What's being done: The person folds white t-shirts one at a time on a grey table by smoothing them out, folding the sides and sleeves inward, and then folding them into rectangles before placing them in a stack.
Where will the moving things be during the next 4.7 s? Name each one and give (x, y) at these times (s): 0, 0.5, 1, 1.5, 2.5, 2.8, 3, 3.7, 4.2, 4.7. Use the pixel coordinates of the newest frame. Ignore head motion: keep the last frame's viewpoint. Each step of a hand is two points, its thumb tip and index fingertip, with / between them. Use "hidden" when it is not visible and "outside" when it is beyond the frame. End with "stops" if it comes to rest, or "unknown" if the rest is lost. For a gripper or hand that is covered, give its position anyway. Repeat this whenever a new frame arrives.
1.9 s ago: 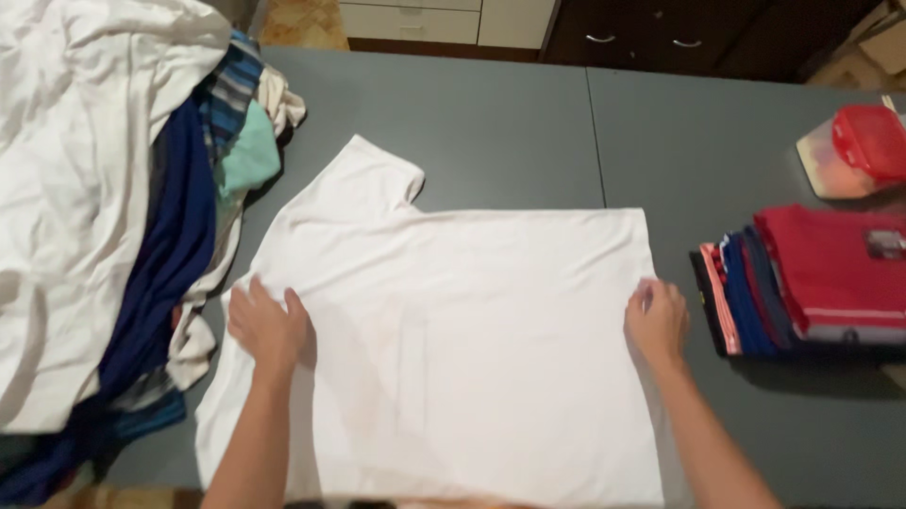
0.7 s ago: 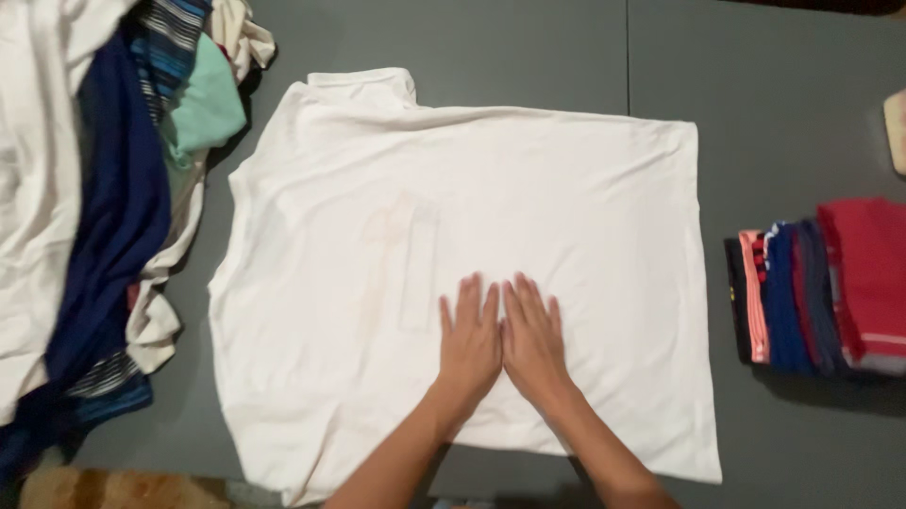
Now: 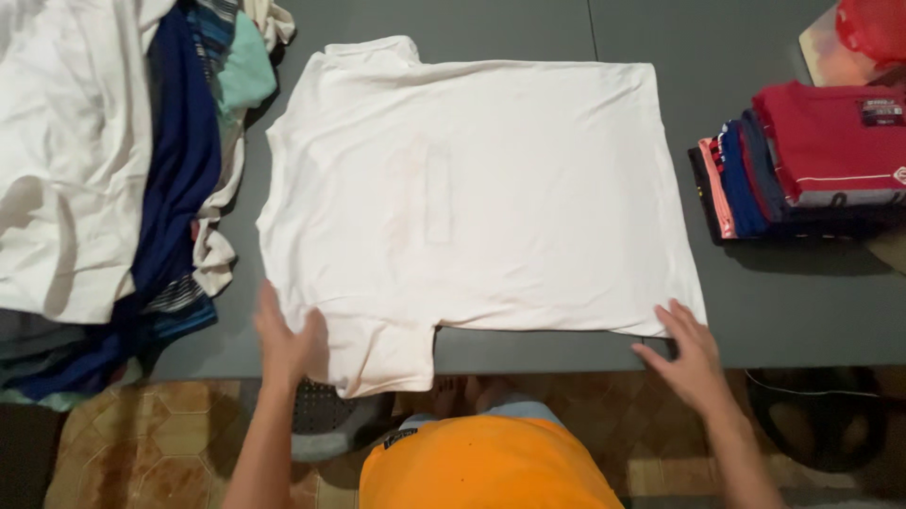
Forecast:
white t-shirt with black and orange print: (467, 201) (449, 196) (462, 249) (448, 201) (446, 227) (445, 236) (449, 244) (450, 247) (445, 256) (450, 247)
left hand: (314, 311)/(265, 282) (299, 365)/(270, 313) (272, 385)/(272, 355) (271, 259)/(243, 260) (223, 304)/(207, 322) (240, 327)/(224, 336) (240, 330)/(225, 336) (406, 307)/(352, 276) (339, 279)/(303, 258) (381, 280)/(345, 247)
right hand: (639, 348)/(659, 308) (720, 319)/(707, 301) (733, 343)/(721, 336) (663, 237)/(669, 254) (682, 254)/(692, 264) (667, 280)/(683, 286) (679, 284)/(693, 296) (577, 304)/(601, 265) (494, 287)/(477, 257) (402, 249)/(414, 228)

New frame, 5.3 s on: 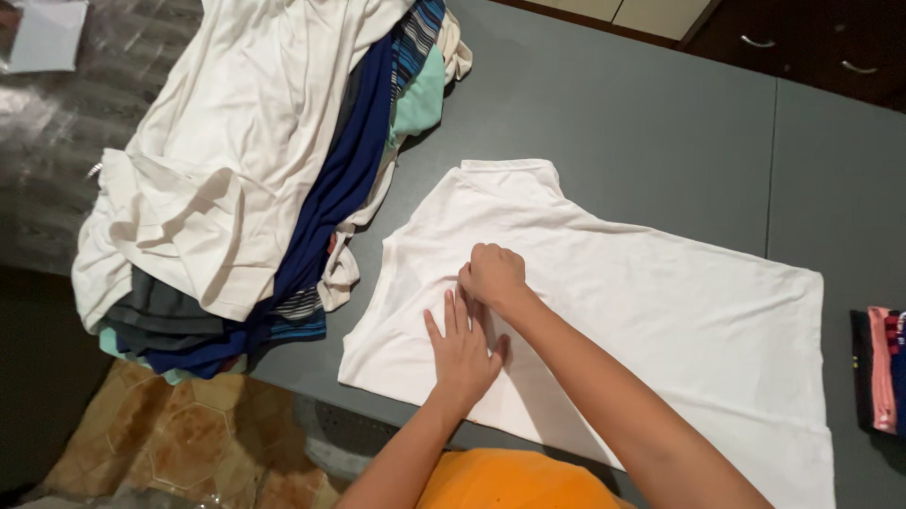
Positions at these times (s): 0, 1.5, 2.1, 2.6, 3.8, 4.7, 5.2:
white t-shirt with black and orange print: (580, 325) (587, 345) (593, 340) (566, 322) (565, 329) (578, 372) (574, 371)
left hand: (504, 338)/(470, 294) (420, 358)/(427, 342) (488, 334)/(485, 304) (481, 225)/(437, 198) (473, 163)/(466, 158) (416, 238)/(415, 225) (404, 248)/(374, 220)
right hand: (468, 264)/(479, 258) (538, 377)/(528, 364) (535, 385)/(522, 361) (705, 331)/(729, 308) (784, 296)/(782, 296) (799, 350)/(800, 343) (805, 377)/(824, 366)

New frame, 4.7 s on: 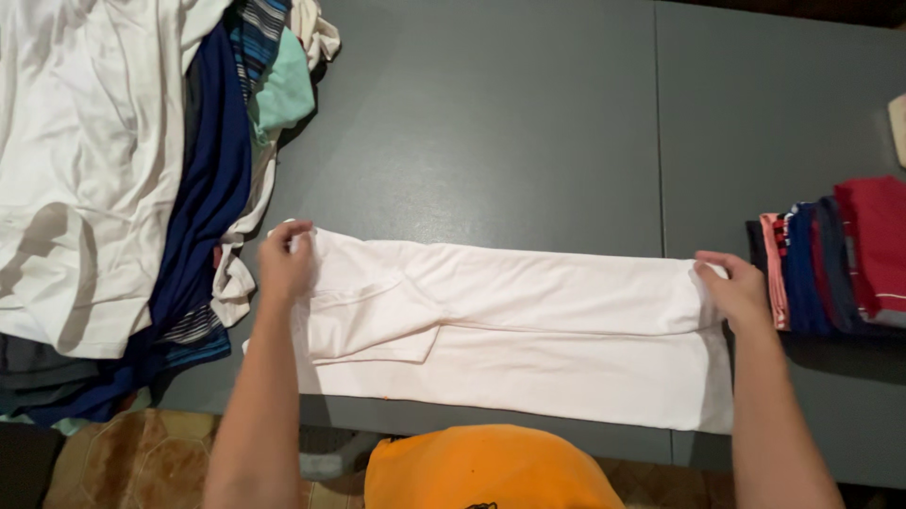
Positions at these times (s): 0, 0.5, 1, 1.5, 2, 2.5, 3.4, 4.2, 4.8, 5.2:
white t-shirt with black and orange print: (495, 332) (493, 331) (486, 329) (483, 328) (481, 319) (495, 324) (484, 330) (492, 329) stops
left hand: (305, 237)/(303, 224) (298, 249)/(259, 228) (320, 276)/(284, 246) (481, 278)/(442, 241) (353, 238)/(311, 216) (332, 320)/(315, 308) (323, 309)/(313, 287) (316, 265)/(311, 253) (313, 310)/(294, 296) (368, 268)/(334, 238)
right hand: (701, 263)/(704, 257) (714, 288)/(732, 273) (701, 297)/(731, 272) (589, 289)/(627, 258) (645, 281)/(678, 255) (411, 287)/(428, 259) (424, 310)/(439, 275) (421, 328)/(419, 288) (421, 330)/(419, 290) (465, 329)/(472, 290)

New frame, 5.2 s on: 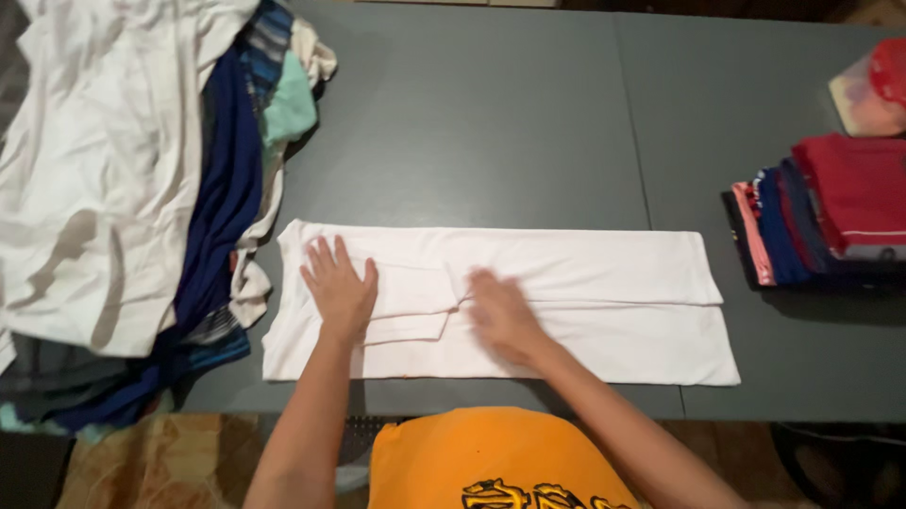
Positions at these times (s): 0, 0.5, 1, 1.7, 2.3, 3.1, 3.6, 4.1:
white t-shirt with black and orange print: (495, 304) (467, 304) (496, 300) (534, 290) (512, 306) (518, 303) (509, 303) (505, 298)
left hand: (371, 262)/(335, 237) (525, 326)/(504, 279) (537, 328)/(522, 285) (542, 294)/(549, 277) (460, 300)/(423, 255) (455, 333)/(436, 284) (507, 311)/(486, 261) (468, 259)/(429, 223)
right hand: (471, 310)/(473, 274) (667, 295)/(703, 292) (716, 275)/(686, 277) (567, 254)/(552, 204) (575, 244)/(566, 228) (586, 258)/(589, 235) (544, 279)/(548, 246) (559, 260)/(583, 226)

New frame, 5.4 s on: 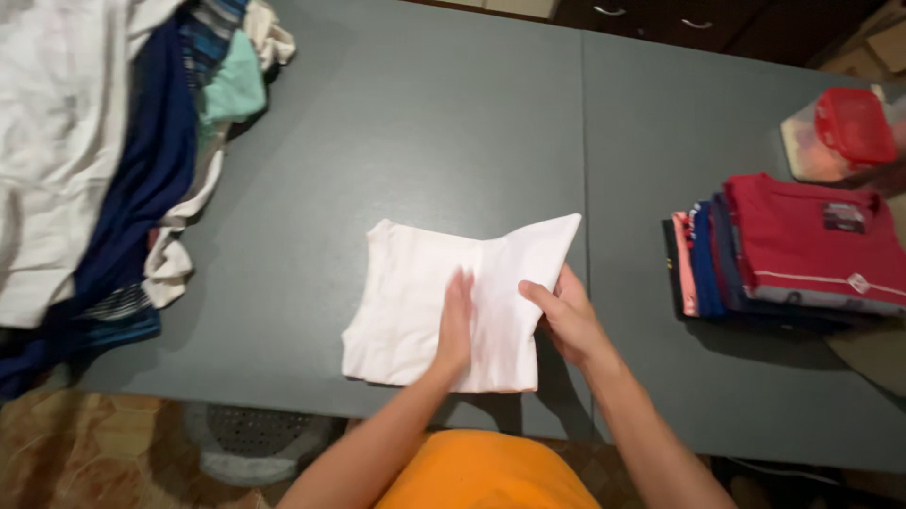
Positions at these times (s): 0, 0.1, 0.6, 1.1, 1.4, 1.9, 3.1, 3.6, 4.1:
white t-shirt with black and orange print: (456, 308) (446, 311) (402, 326) (400, 323) (402, 327) (416, 319) (459, 312) (367, 281) (375, 279)
left hand: (453, 293)/(460, 274) (446, 316)/(459, 305) (364, 287)/(398, 299) (380, 296)/(379, 294) (430, 332)/(425, 282) (451, 350)/(425, 293) (424, 329)/(410, 296) (409, 289)/(407, 253) (341, 292)/(321, 280)
right hand: (524, 284)/(522, 257) (506, 281)/(512, 254) (368, 310)/(390, 260) (435, 309)/(446, 274) (437, 280)/(452, 247) (479, 312)/(478, 307) (521, 329)/(533, 327) (458, 277)/(476, 256) (453, 295)/(469, 291)

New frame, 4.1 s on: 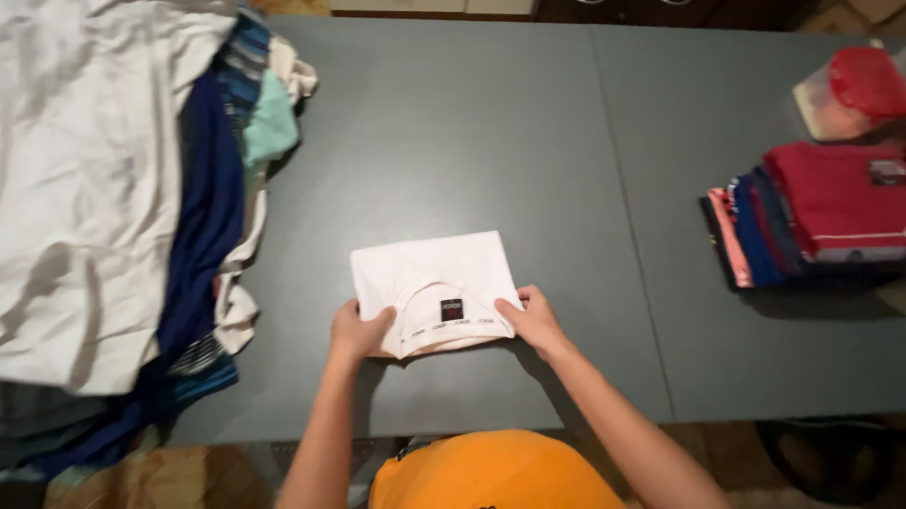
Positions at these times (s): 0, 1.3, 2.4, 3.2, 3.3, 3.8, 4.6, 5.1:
white t-shirt with black and orange print: (432, 293) outside outside (876, 174) stops
white t-shirt with red mark: (88, 191) (88, 191) (88, 191) (88, 191) (88, 191) (32, 215) (410, 232) (506, 262)
left hand: (389, 311)/(365, 302) (856, 218)/(810, 154) (819, 234)/(809, 191) (473, 289)/(470, 268) (438, 298)/(434, 275) (122, 344)/(46, 367) (516, 350)/(529, 339) (412, 208)/(412, 205)
right hand: (497, 299)/(509, 293) outside (875, 192)/(883, 157) (494, 299)/(481, 261) (460, 308)/(445, 273) (441, 314)/(419, 293) (502, 256)/(495, 258) (598, 281)/(599, 289)

